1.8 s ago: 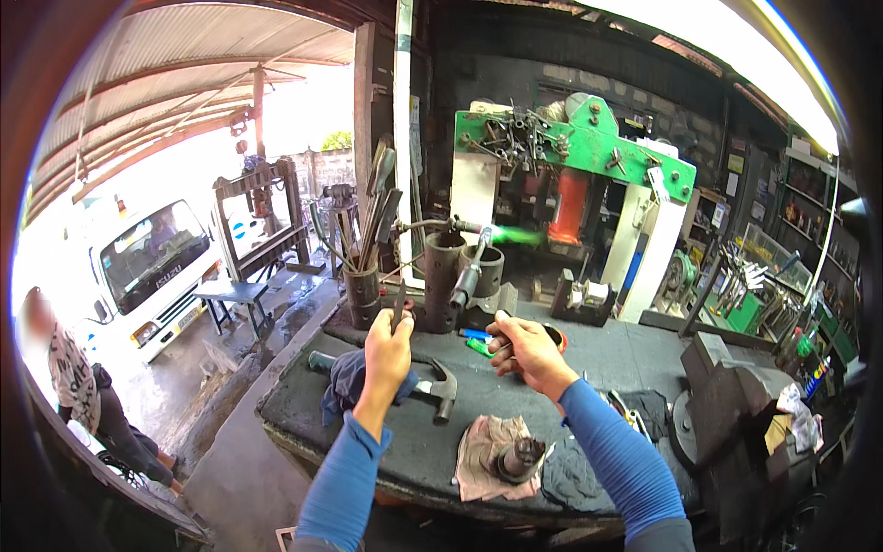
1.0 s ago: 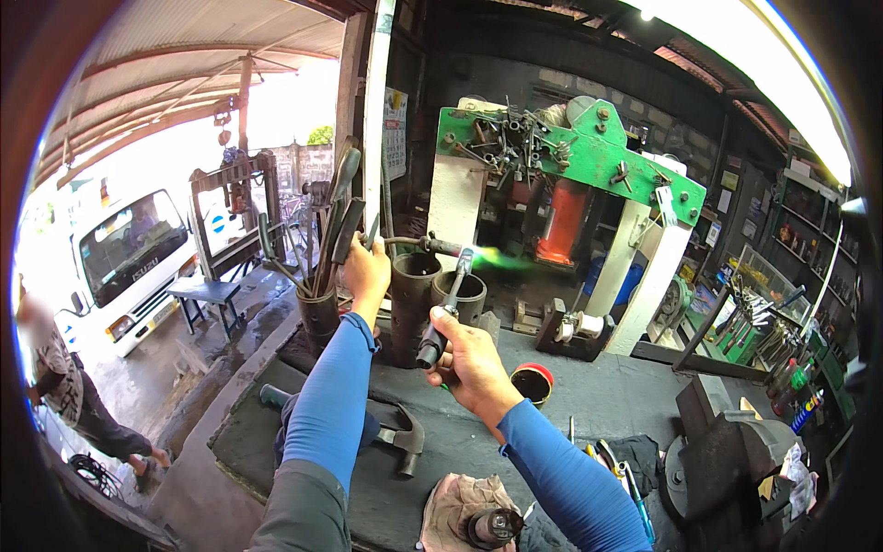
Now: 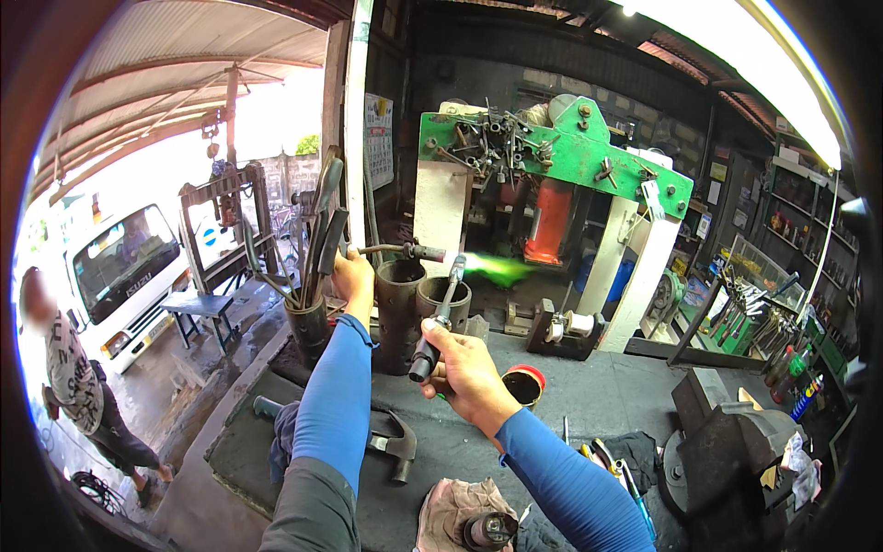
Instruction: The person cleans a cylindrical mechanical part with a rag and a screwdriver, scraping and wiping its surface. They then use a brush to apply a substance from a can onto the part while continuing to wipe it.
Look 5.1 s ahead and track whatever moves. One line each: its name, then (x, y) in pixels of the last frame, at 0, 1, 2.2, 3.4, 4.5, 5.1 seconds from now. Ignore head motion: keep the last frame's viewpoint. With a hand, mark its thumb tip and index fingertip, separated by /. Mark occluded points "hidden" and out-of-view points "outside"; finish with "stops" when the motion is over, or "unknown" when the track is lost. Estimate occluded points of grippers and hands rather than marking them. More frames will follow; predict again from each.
large soldering iron with black handle: (443, 309) (448, 307) (610, 470) (589, 531) stops
thin flat metal scraper blade: hidden hidden (388, 401) (470, 548) (477, 544) (479, 543)
left hand: (351, 245)/(339, 244) (354, 248)/(337, 242) (394, 427)/(402, 421) outside/(461, 545) (460, 551)/(468, 541) (462, 551)/(468, 543)
right hand: (429, 320)/(424, 351) (432, 324)/(424, 349) (634, 525)/(641, 512) (672, 530)/(665, 506) (686, 514)/(661, 496) (685, 519)/(665, 496)

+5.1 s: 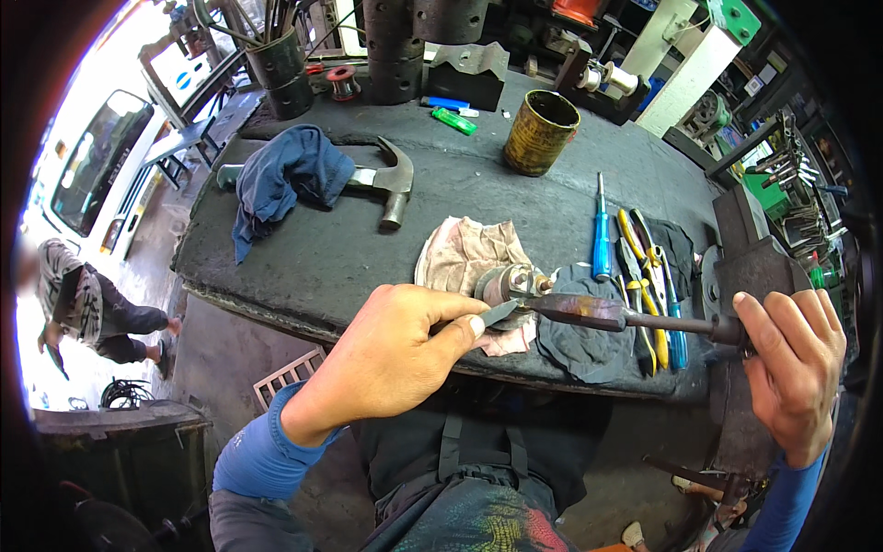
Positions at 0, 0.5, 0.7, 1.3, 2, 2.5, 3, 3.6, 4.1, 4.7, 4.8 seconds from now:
thin flat metal scraper blade: (494, 315) (497, 316) (500, 315) (505, 314) (501, 312) (502, 309) (501, 310) (503, 308) (506, 305) (511, 308) (516, 307)
left hand: (470, 325)/(478, 314) (474, 330)/(475, 339) (478, 330)/(477, 336) (493, 326)/(494, 343) (485, 322)/(480, 331) (484, 319)/(474, 332) (481, 325)/(471, 333) (484, 323)/(479, 334) (482, 318)/(477, 325) (490, 317)/(474, 328) (496, 316)/(480, 330)
right hand: (755, 349)/(751, 297) (753, 338)/(752, 291) (751, 338)/(750, 289) (761, 345)/(754, 288) (753, 341)/(755, 298) (754, 346)/(755, 290) (746, 345)/(749, 296) (745, 342)/(748, 296) (744, 341)/(748, 297) stops

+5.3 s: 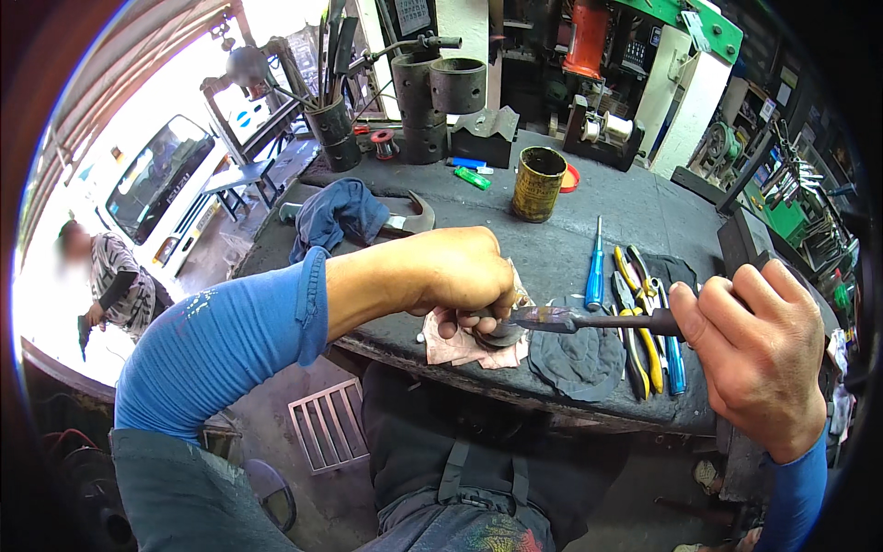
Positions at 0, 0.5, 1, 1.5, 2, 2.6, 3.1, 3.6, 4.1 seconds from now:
cylindrical metal starter solenoid: (499, 327) (499, 327) (499, 327) (499, 327) (499, 327) (499, 327) (499, 327) (499, 327) (512, 308)
left hand: (506, 311)/(490, 326) (502, 304)/(487, 319) (507, 298)/(497, 316) (494, 310)/(483, 315) (524, 296)/(517, 306) (502, 299)/(498, 309) (523, 296)/(514, 310) (446, 278)/(450, 259) (532, 329)/(510, 280)
right hand: (699, 324)/(694, 291) (699, 318)/(692, 286) (697, 325)/(697, 296) (705, 319)/(696, 287) (706, 312)/(693, 278) (708, 321)/(692, 282) (709, 319)/(694, 279) (712, 324)/(698, 280) (716, 332)/(690, 287)

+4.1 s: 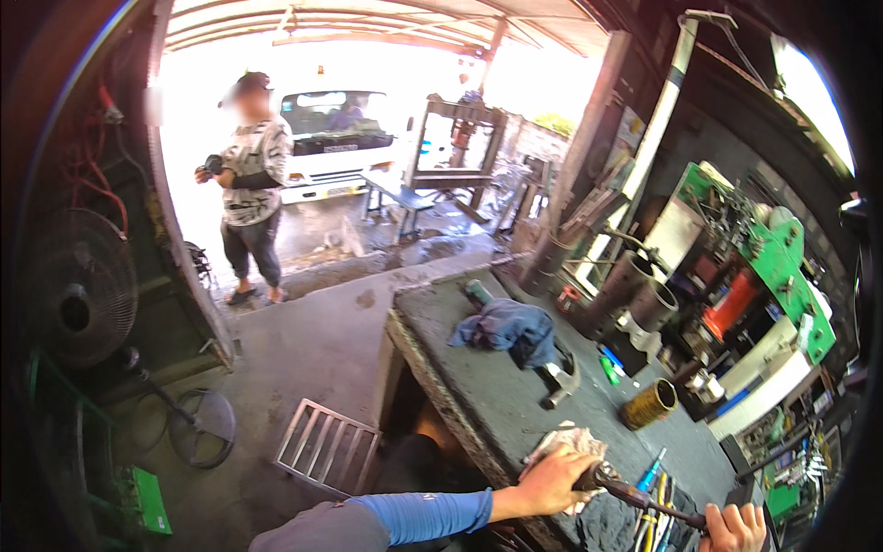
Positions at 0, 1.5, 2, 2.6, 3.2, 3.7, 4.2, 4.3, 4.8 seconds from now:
large soldering iron with black handle: (658, 506) (648, 535) outside outside outside outside outside stops
cylindrical metal starter solenoid: (589, 476) (616, 446) (598, 483) (582, 483) (585, 490) (591, 491) (597, 501) stops
left hand: (589, 497)/(598, 457) (591, 452)/(622, 431) (581, 495)/(609, 465) (569, 499)/(592, 467) (563, 500)/(596, 473) (565, 497)/(601, 476) (570, 502)/(607, 485) stops
right hand: (710, 537)/(712, 507) outside outside outside outside outside outside outside outside

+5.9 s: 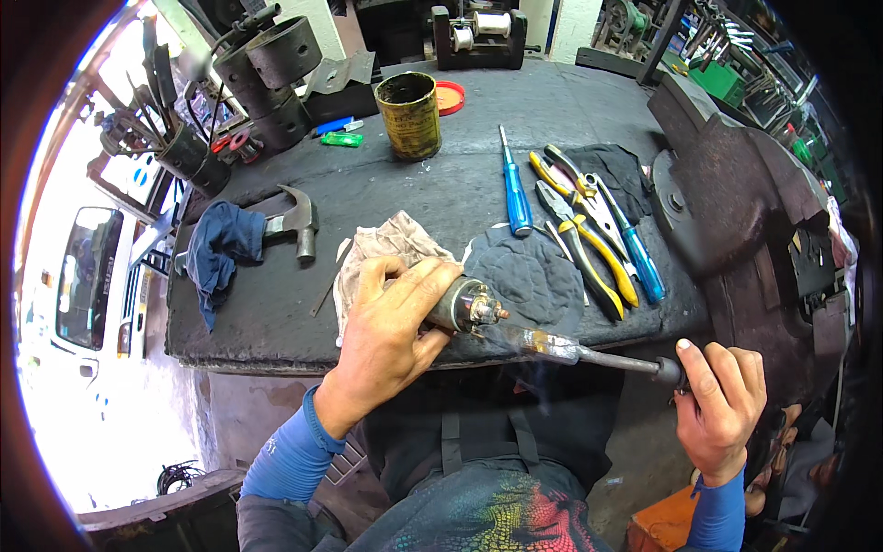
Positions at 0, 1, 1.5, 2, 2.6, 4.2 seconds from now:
large soldering iron with black handle: (589, 356) (618, 257) (582, 196) (609, 255) (621, 290) (593, 380)
cylindrical metal starter solenoid: (464, 305) hidden hidden hidden (426, 288) (428, 329)
left hand: (439, 329)/(458, 267) (351, 184)/(399, 115) (273, 179)/(285, 128) (351, 227)/(335, 174) (466, 292)/(408, 252) (451, 342)/(427, 295)
right hand: (691, 389)/(686, 343) (656, 295)/(676, 262) (616, 247)/(630, 220) (625, 313)/(650, 279) (631, 374)/(644, 352) (627, 438)/(640, 412)

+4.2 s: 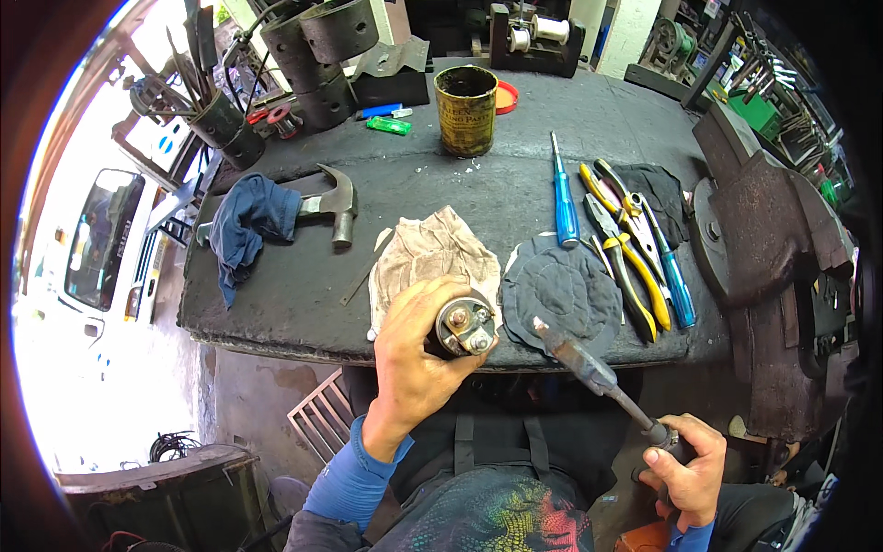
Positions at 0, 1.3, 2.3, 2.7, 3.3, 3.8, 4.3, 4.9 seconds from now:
large soldering iron with black handle: (617, 395) (604, 408) (604, 416) (600, 417) (622, 387) (628, 371) (623, 368) (655, 300)
cylindrical metal starter solenoid: (464, 326) (486, 344) (488, 351) (489, 353) (508, 308) (517, 284) (507, 282) (423, 143)
left hand: (485, 341)/(468, 291) (487, 349)/(485, 301) (482, 353)/(485, 310) (488, 353)/(488, 309) (500, 295)/(523, 238) (499, 276)/(537, 209) (492, 267)/(535, 200) (401, 159)/(434, 108)
right hand: (643, 456)/(656, 431) (630, 463)/(647, 433) (633, 472)/(655, 440) (632, 471)/(653, 439) (644, 448)/(666, 409) (654, 436)/(674, 399) (652, 435)/(674, 396) (673, 352)/(692, 333)

